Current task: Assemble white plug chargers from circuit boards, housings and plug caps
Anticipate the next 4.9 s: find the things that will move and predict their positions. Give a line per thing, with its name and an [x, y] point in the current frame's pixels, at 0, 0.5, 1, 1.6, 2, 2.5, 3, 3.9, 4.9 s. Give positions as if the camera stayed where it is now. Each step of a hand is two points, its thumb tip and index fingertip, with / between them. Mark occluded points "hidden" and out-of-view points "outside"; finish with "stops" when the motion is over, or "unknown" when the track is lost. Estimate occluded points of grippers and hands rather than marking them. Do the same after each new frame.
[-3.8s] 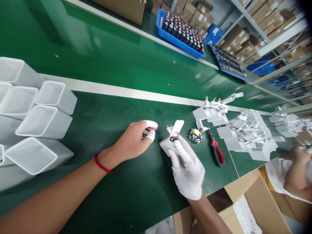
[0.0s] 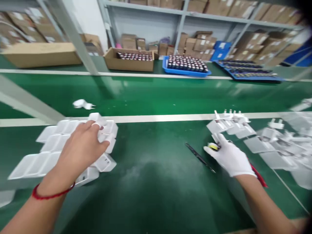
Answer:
circuit board with wired plug cap: [214, 146] [237, 162] [213, 167] [184, 158] [181, 157] [180, 157] [179, 157] [181, 156] [182, 161]
white charger housing: [110, 129] [118, 128] [174, 160] [175, 162] [174, 162] [174, 163] [174, 163] [176, 161] [174, 158]
left hand: [105, 139]/[103, 130] [117, 131]/[112, 135] [177, 167]/[177, 150] [174, 172]/[174, 142] [173, 174]/[174, 142] [173, 172]/[175, 143] [172, 173]/[175, 143] [175, 169]/[174, 141] [164, 153]/[163, 136]
right hand: [204, 146]/[212, 136] [237, 164]/[240, 145] [220, 184]/[236, 147] [183, 171]/[198, 137] [182, 169]/[193, 138] [181, 170]/[194, 139] [181, 168]/[189, 140] [180, 173]/[183, 155] [183, 172]/[182, 156]

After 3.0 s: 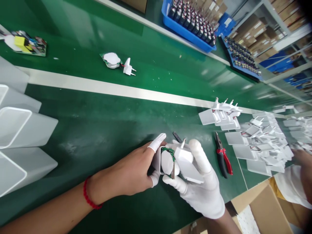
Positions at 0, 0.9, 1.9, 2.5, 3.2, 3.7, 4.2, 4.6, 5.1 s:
circuit board with wired plug cap: [171, 161] [172, 157] [172, 165] [174, 158] [232, 155] [268, 168] hidden hidden hidden
white charger housing: [158, 161] [161, 159] [162, 159] [163, 160] [215, 150] [250, 169] hidden hidden hidden
circuit board with wired plug cap: [28, 44] [28, 44] [28, 44] [28, 44] [28, 44] [28, 44] [176, 71] [177, 68] hidden
left hand: [153, 173]/[163, 135] [158, 168]/[163, 132] [147, 149]/[149, 124] [148, 149]/[153, 135] [150, 149]/[152, 133] unknown
right hand: [172, 178]/[195, 143] [167, 179]/[180, 163] [170, 175]/[181, 168] [168, 158]/[165, 145] [226, 161]/[226, 150] [266, 171]/[270, 171] [173, 90]/[172, 72] [169, 83]/[171, 72] [237, 150]/[220, 109]

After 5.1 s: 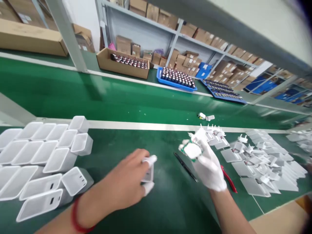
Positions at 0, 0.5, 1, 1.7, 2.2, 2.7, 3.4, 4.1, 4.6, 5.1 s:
circuit board with wired plug cap: [193, 150] [193, 181] [173, 171] [172, 169] [172, 171] [176, 171] [175, 172] [175, 172] [176, 176] [175, 173]
white charger housing: [148, 170] [172, 175] [167, 176] stops
left hand: [142, 178]/[145, 173] [168, 186]/[170, 160] [168, 186]/[169, 158] [167, 184]/[171, 160] [167, 185]/[171, 160] [167, 183]/[171, 159] stops
right hand: [198, 152]/[193, 132] [190, 193]/[210, 160] [176, 187]/[191, 156] [176, 186]/[189, 154] [176, 194]/[193, 160] [177, 188]/[195, 157] [177, 189]/[192, 159] [177, 188]/[190, 158] [177, 193]/[189, 162] unknown

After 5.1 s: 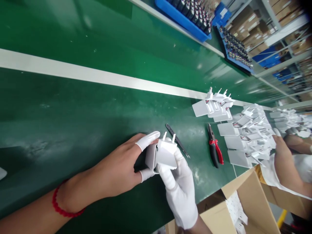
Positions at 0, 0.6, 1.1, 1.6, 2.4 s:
circuit board with wired plug cap: [166, 156] [168, 152] [165, 164] [157, 165] [157, 162]
white charger housing: [152, 158] [154, 156] [153, 158] [152, 156] [156, 152]
left hand: [151, 164]/[159, 133] [143, 164]/[158, 140] [135, 146]/[144, 130] [139, 143]/[144, 131] [138, 145]/[145, 134]

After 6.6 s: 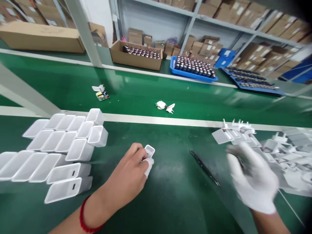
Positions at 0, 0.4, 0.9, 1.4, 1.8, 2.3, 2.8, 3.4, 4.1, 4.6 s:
white charger housing: [149, 155] [155, 155] [155, 154] [158, 156] [166, 159] [166, 164] [165, 171] [165, 171] [168, 171] hidden
circuit board with wired plug cap: [163, 106] [163, 106] [175, 115] [214, 160] [187, 164] [181, 162] [165, 166] [164, 167] [168, 162] hidden
left hand: [141, 166]/[145, 173] [153, 173]/[166, 162] [149, 165]/[152, 139] [159, 166]/[156, 140] [168, 171]/[164, 146] [173, 188]/[165, 153] [172, 186]/[168, 161] [166, 180]/[165, 165] [166, 182]/[166, 162] [167, 174]/[163, 145]
right hand: [231, 159]/[234, 147] [170, 114]/[172, 103] [176, 120]/[179, 108] [215, 175]/[216, 147] [188, 177]/[190, 153] [189, 175]/[188, 152] [171, 177]/[171, 160] [169, 175]/[170, 162] [167, 179]/[170, 164] unknown

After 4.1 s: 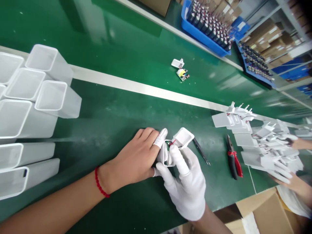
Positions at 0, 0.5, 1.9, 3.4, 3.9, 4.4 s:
white charger housing: [165, 154] hidden [213, 144] hidden hidden hidden
circuit board with wired plug cap: [173, 148] hidden [235, 130] hidden hidden hidden
left hand: [159, 163]/[162, 143] [165, 159]/[163, 125] [154, 142]/[159, 134] unknown

